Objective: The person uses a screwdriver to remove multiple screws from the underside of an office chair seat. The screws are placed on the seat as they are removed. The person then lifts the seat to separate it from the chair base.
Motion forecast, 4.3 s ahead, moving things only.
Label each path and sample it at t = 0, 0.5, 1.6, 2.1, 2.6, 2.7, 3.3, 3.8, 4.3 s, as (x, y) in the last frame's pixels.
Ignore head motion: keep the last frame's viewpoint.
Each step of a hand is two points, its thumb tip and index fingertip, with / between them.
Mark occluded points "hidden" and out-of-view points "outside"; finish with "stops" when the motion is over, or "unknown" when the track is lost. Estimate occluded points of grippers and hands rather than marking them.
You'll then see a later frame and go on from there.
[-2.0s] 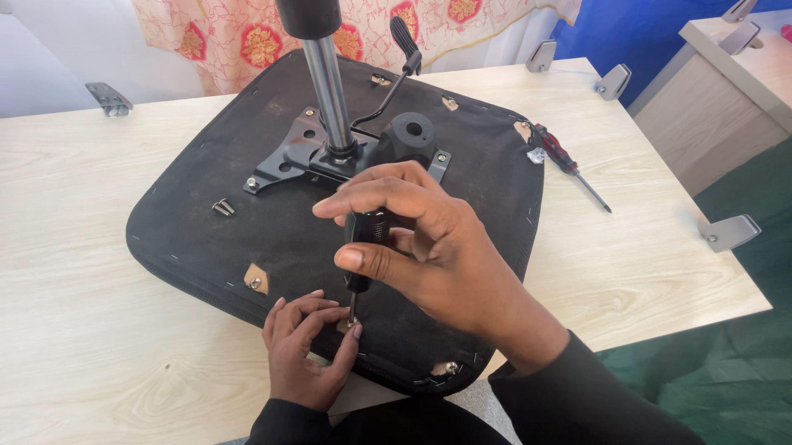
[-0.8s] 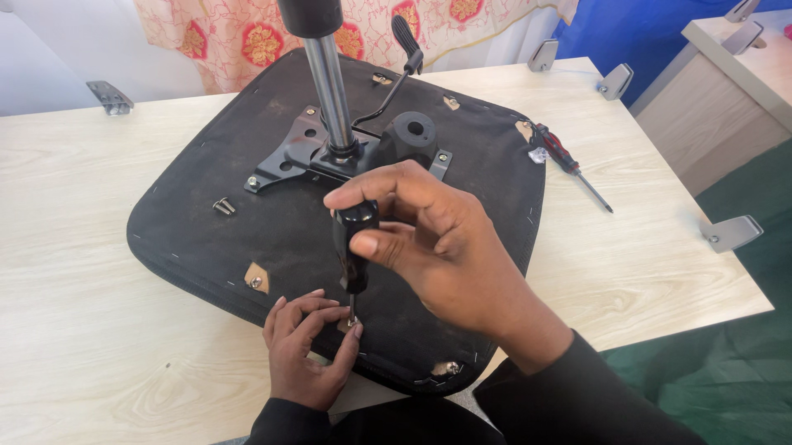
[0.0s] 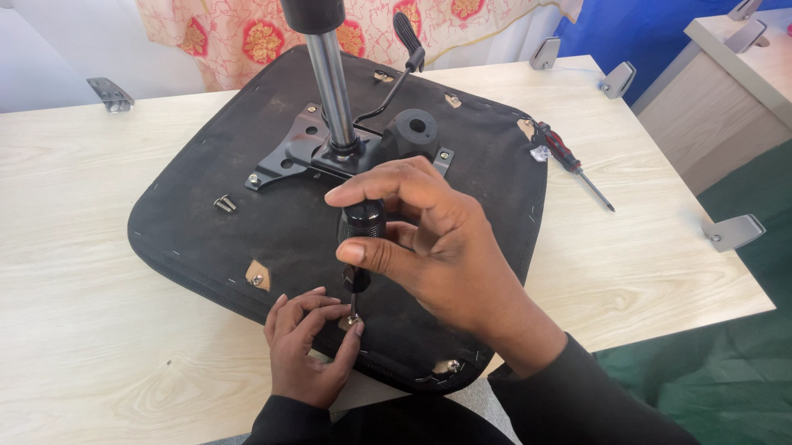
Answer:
right hand: (346, 247)/(330, 197) (355, 239)/(336, 192) (352, 246)/(319, 213) (357, 237)/(326, 197) (347, 240)/(328, 193) (337, 247)/(324, 198) (342, 243)/(322, 200) (349, 241)/(330, 203) (349, 239)/(322, 193)

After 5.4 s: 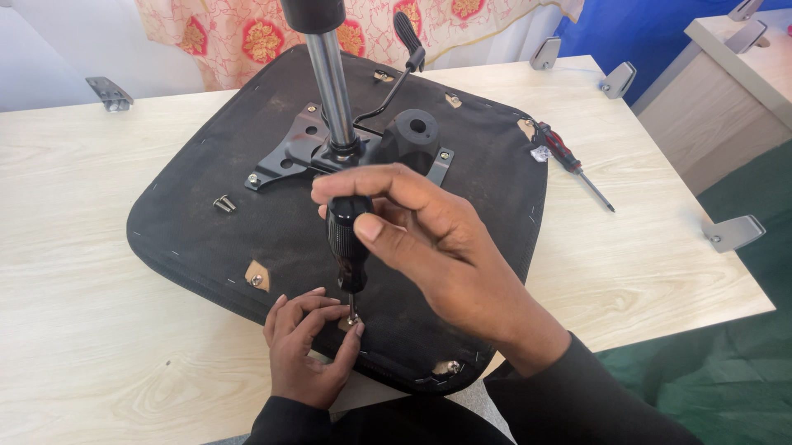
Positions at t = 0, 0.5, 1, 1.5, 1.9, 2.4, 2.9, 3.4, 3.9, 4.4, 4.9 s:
right hand: (352, 224)/(327, 185) (352, 234)/(330, 176) (362, 235)/(336, 191) (362, 237)/(334, 196) (353, 235)/(328, 200) (354, 231)/(333, 206) (349, 244)/(338, 208) (354, 242)/(324, 217) (354, 238)/(332, 200) (344, 250)/(322, 213) (340, 252)/(323, 209)

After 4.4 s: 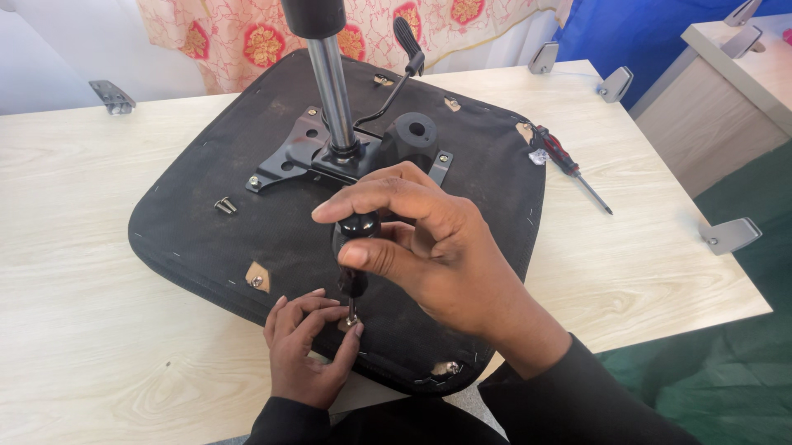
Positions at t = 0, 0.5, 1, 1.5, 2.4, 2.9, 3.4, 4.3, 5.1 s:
right hand: (344, 251)/(322, 215) (340, 254)/(323, 211) (340, 260)/(326, 206) (342, 252)/(331, 205) (353, 252)/(335, 198) (354, 250)/(334, 202) (360, 231)/(335, 197) (361, 229)/(338, 191) (342, 246)/(331, 201)

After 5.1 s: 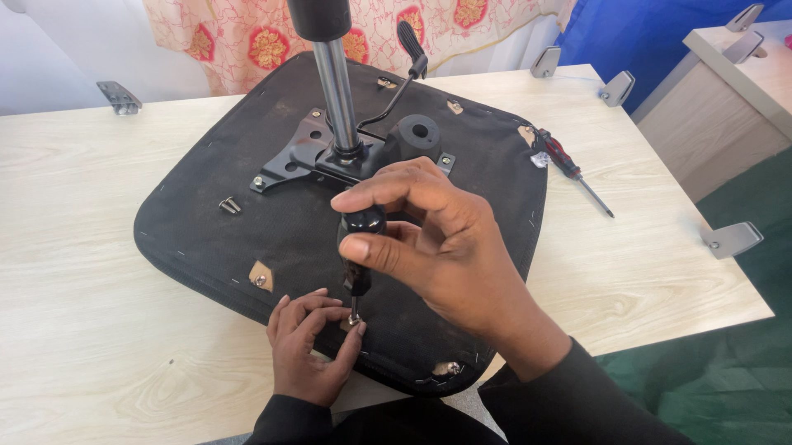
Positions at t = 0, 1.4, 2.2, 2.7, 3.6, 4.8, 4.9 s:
right hand: (348, 245)/(337, 201) (351, 245)/(344, 200) (373, 224)/(352, 192) (363, 230)/(355, 193) (360, 226)/(339, 196) (350, 226)/(342, 178) (360, 216)/(347, 176)

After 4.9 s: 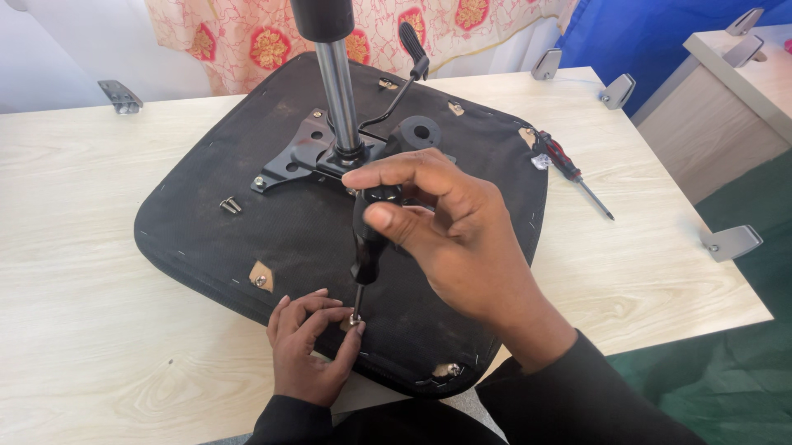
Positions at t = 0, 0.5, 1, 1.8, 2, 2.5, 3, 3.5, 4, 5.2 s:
black-handled screwdriver: (369, 245) (368, 245) (367, 246) (410, 227) (437, 231) (449, 278) (449, 277) (450, 278) (494, 293) (549, 276)
silver screw: (355, 319) (357, 316) (362, 311) (350, 307) (349, 306) (352, 295) (367, 265) (369, 228) (373, 218) (373, 218)
left hand: (358, 328)/(351, 320) (359, 327)/(352, 322) (359, 325)/(351, 323) (353, 315)/(349, 314) (351, 314)/(348, 313) (358, 301)/(358, 295) (375, 268)/(369, 263) (377, 235)/(370, 220) (210, 218)/(155, 212) (191, 278)/(178, 283)
right hand: (363, 215)/(350, 176) (359, 224)/(357, 185) (361, 233)/(354, 196) (469, 159)/(460, 135) (513, 154)/(504, 135) (468, 191)/(462, 189) (477, 202)/(475, 202) (478, 203)/(476, 205) (543, 223)/(530, 237) (552, 195)/(562, 210)

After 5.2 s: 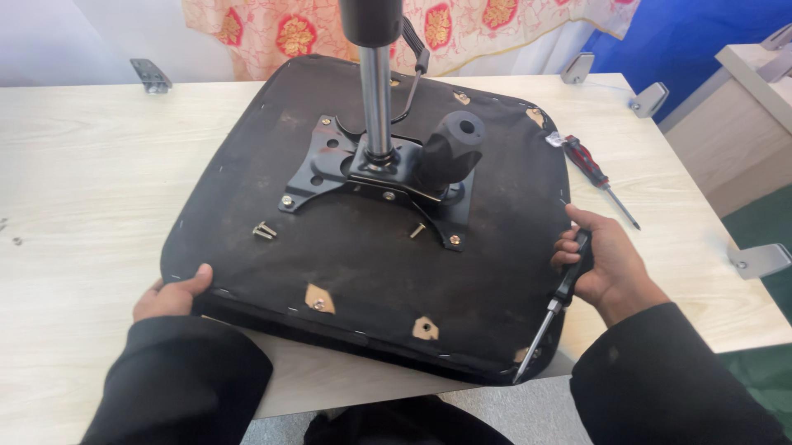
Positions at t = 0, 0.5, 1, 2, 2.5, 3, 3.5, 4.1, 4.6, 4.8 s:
black-handled screwdriver: (563, 289) (566, 261) (531, 264) (405, 285) (393, 289) (386, 285) (370, 293) (365, 279) (352, 297) (356, 302)
silver screw: (318, 303) (318, 303) (318, 303) (318, 303) (318, 303) (318, 303) (343, 330) stops
left hand: (206, 268)/(192, 271) (226, 315)/(199, 338) (356, 324)/(347, 314) (352, 332)/(353, 324) (353, 324)/(348, 316) (346, 346)/(350, 329) (353, 334)/(352, 321) (352, 337)/(347, 327) (353, 350)/(350, 327) (354, 345)/(351, 327)
right hand: (572, 208)/(581, 223) (574, 185)/(584, 195) (576, 169)/(572, 171) (460, 195)/(406, 213) (440, 207)/(389, 229) (430, 212)/(381, 232) (391, 232)/(352, 250) (342, 268)/(316, 280) (353, 240)/(335, 281) (368, 238)/(348, 291)

